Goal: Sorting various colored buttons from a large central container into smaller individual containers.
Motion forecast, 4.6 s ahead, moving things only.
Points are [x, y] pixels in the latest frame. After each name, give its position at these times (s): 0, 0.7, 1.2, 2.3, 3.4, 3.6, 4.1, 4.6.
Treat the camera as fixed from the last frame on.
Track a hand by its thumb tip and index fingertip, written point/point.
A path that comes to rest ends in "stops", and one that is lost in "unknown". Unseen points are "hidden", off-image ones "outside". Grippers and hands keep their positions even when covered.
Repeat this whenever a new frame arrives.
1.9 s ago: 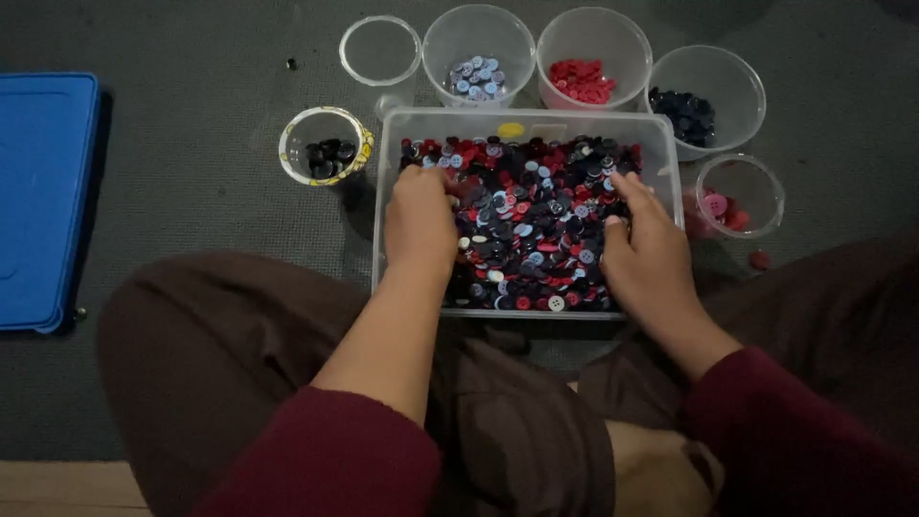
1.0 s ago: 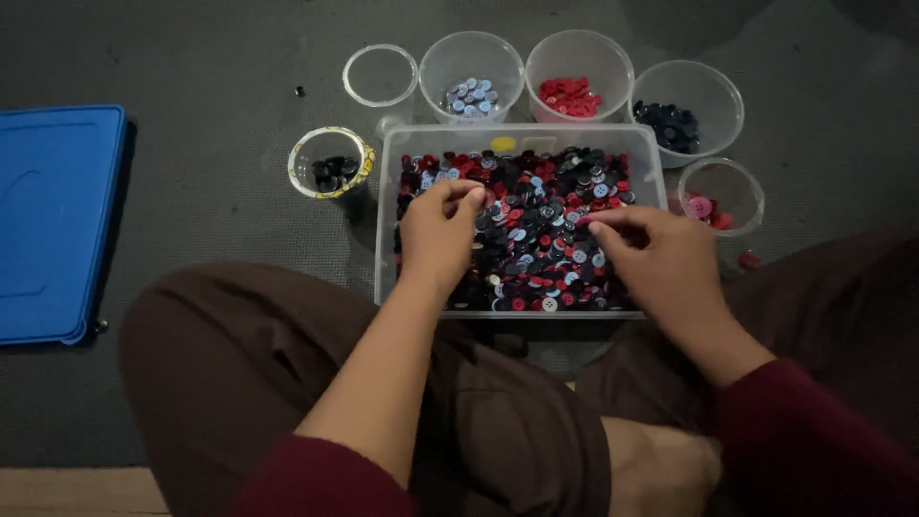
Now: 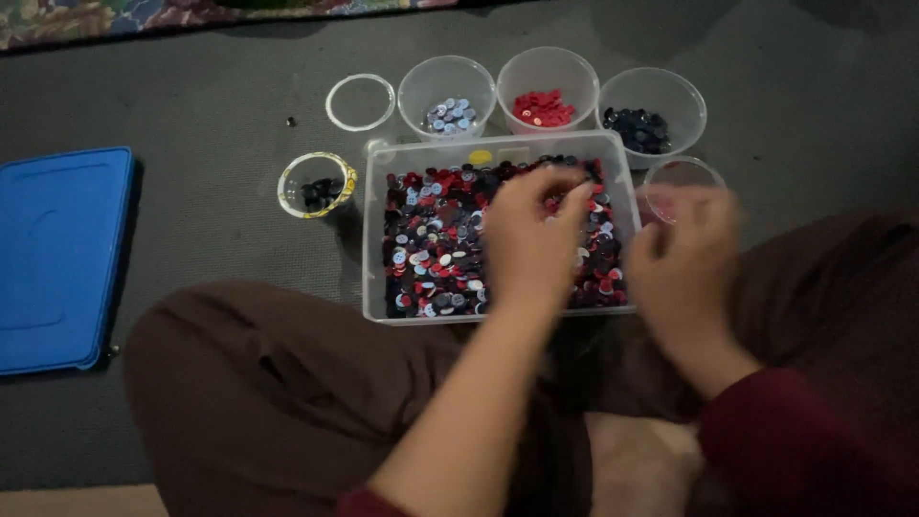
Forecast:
left hand: [584, 193]/[581, 185] [435, 223]/[432, 208] [451, 208]/[440, 207] [521, 259]/[480, 231] [486, 268]/[436, 212] [475, 262]/[440, 214] [443, 252]/[428, 208] [440, 238]/[426, 211]
right hand: [650, 226]/[656, 208] [567, 275]/[542, 258] [561, 268]/[538, 258] [549, 292]/[553, 258] [594, 219]/[586, 174] [531, 231]/[524, 181] [517, 232]/[487, 200] [474, 239]/[459, 199]

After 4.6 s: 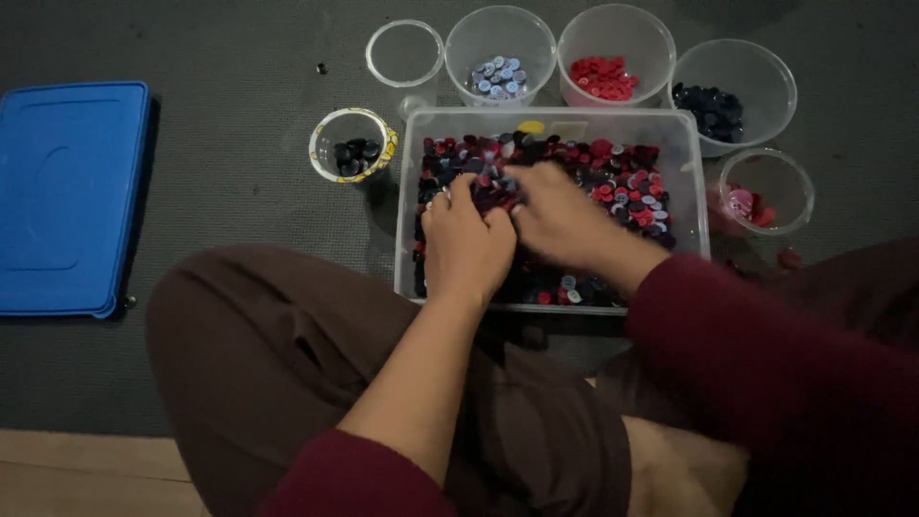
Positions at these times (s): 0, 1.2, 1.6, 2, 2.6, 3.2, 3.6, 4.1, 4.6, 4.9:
large pink button: hidden [605, 139] [761, 153] [754, 163] [743, 179] stops
left hand: [489, 214]/[474, 182] [505, 193]/[484, 165] [524, 192]/[519, 164] [541, 207]/[525, 218] [526, 198]/[496, 164] [594, 252]/[586, 213] [508, 174]/[513, 157] [512, 162]/[505, 158] [497, 168]/[500, 159] [507, 263]/[502, 286]
right hand: [520, 217]/[508, 172] [610, 145]/[609, 151] [770, 159]/[776, 155] [717, 183]/[711, 141] [603, 251]/[618, 206] [625, 237]/[615, 197] [646, 233]/[619, 208] [604, 246]/[577, 220] [639, 239]/[619, 213] [677, 292]/[621, 305]

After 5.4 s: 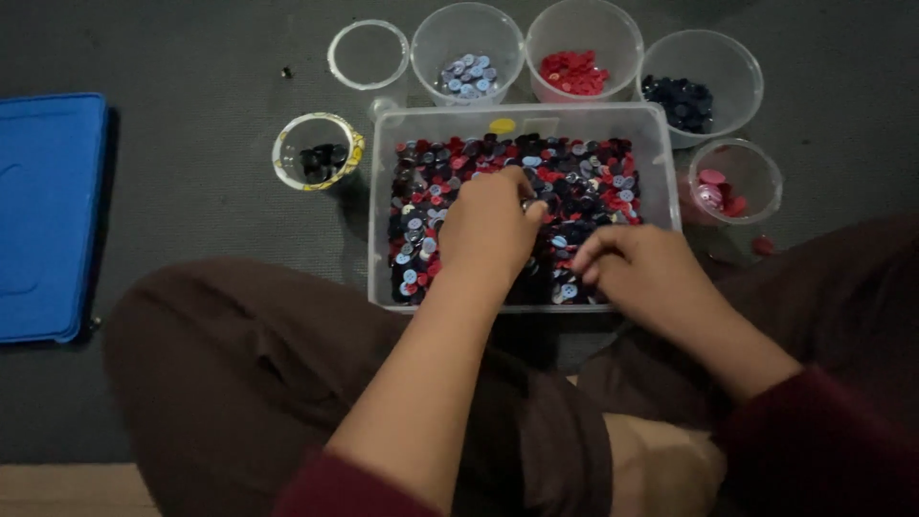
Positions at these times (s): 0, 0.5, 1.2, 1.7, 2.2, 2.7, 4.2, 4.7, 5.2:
left hand: [536, 210]/[525, 202] [490, 225]/[483, 215] [385, 141]/[371, 125] [498, 187]/[502, 174] [356, 140]/[335, 118] [509, 170]/[518, 163] [500, 242]/[476, 210] [435, 210]/[429, 213] [427, 233]/[411, 253]
right hand: [600, 265]/[576, 275] [623, 279]/[573, 283] [617, 265]/[574, 247] [599, 267]/[567, 274] [560, 289]/[520, 303] [574, 279]/[545, 288] [559, 238]/[514, 207] [620, 249]/[583, 223] [632, 289]/[630, 285]

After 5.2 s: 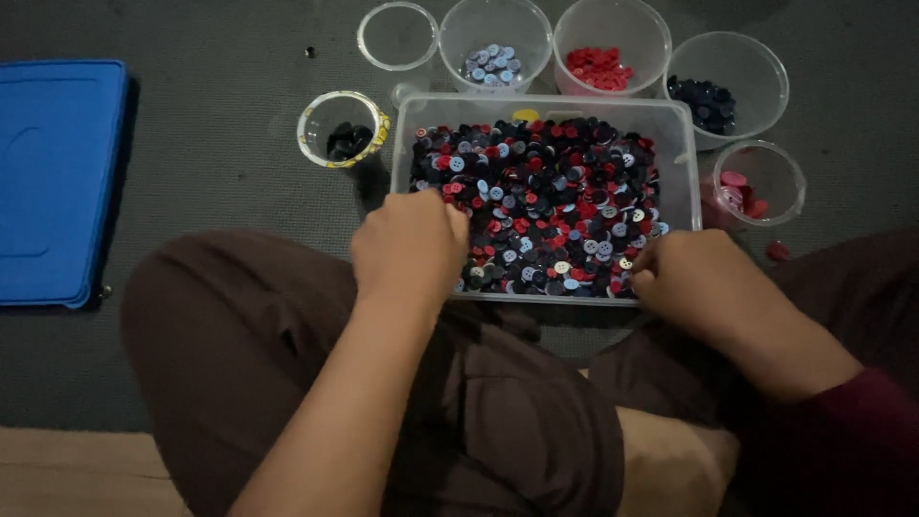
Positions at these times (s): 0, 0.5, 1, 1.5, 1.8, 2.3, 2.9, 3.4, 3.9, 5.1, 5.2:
left hand: [447, 213]/[428, 232] [457, 273]/[442, 267] [566, 269]/[537, 252] [464, 165]/[467, 148] [480, 201]/[479, 195] [476, 222]/[486, 217] [493, 237]/[486, 216] [506, 263]/[498, 234] [453, 212]/[456, 205] [449, 226]/[458, 226] [446, 226]/[455, 229]
right hand: [647, 280]/[643, 277] [614, 276]/[623, 271] [586, 274]/[581, 250] [625, 212]/[603, 168] [644, 234]/[618, 201] [604, 267]/[556, 262] [623, 260]/[578, 265] [622, 273]/[582, 292] [606, 277]/[571, 274] [548, 273]/[524, 236] [544, 293]/[491, 251]

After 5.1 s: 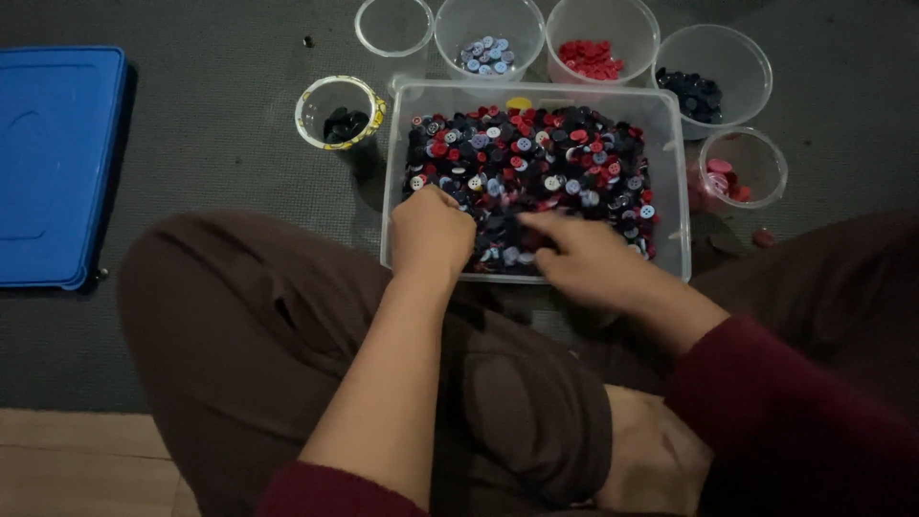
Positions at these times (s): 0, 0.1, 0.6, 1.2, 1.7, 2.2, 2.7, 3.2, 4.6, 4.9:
left hand: [445, 213]/[454, 214] [443, 213]/[452, 217] [461, 228]/[458, 201] [487, 211]/[487, 184] [497, 228]/[497, 217] [493, 209]/[496, 194] [472, 207]/[459, 181] [534, 235]/[529, 232] [500, 193]/[502, 186] [506, 188]/[503, 185]
right hand: [542, 257]/[519, 223] [538, 275]/[487, 236] [593, 204]/[561, 160] [606, 236]/[569, 223] [587, 234]/[567, 206] [539, 278]/[496, 251] [598, 260]/[560, 252] [627, 224]/[594, 203] [587, 222]/[585, 216] [593, 211]/[587, 205]

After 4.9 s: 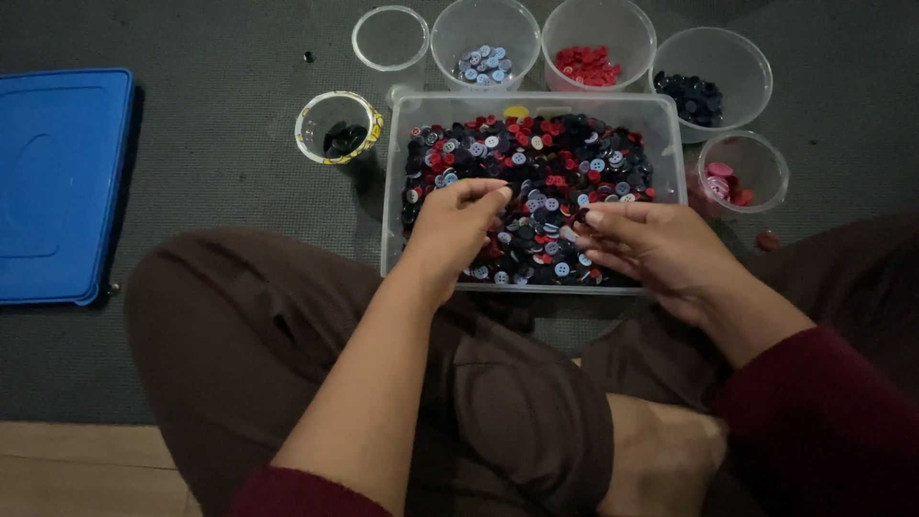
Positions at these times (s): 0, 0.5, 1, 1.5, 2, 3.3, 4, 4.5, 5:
dark navy button: [582, 214] [548, 195] [552, 204] hidden hidden hidden hidden hidden hidden
small whitish button: hidden hidden hidden hidden hidden [594, 201] [652, 148] [704, 101] [704, 101]
left hand: [506, 193]/[504, 190] [530, 205]/[520, 190] [547, 220]/[538, 204] [535, 198]/[534, 191] [504, 215]/[499, 202] [530, 219]/[529, 200] [572, 180]/[570, 188] [621, 107]/[602, 99] [545, 227]/[556, 208]
right hand: [594, 215]/[589, 209] [560, 204]/[557, 191] [559, 205]/[564, 196] [590, 161]/[600, 141] [603, 148]/[596, 129] [602, 221]/[604, 211] [727, 75]/[737, 50] [626, 229]/[619, 216] [564, 177]/[576, 113]

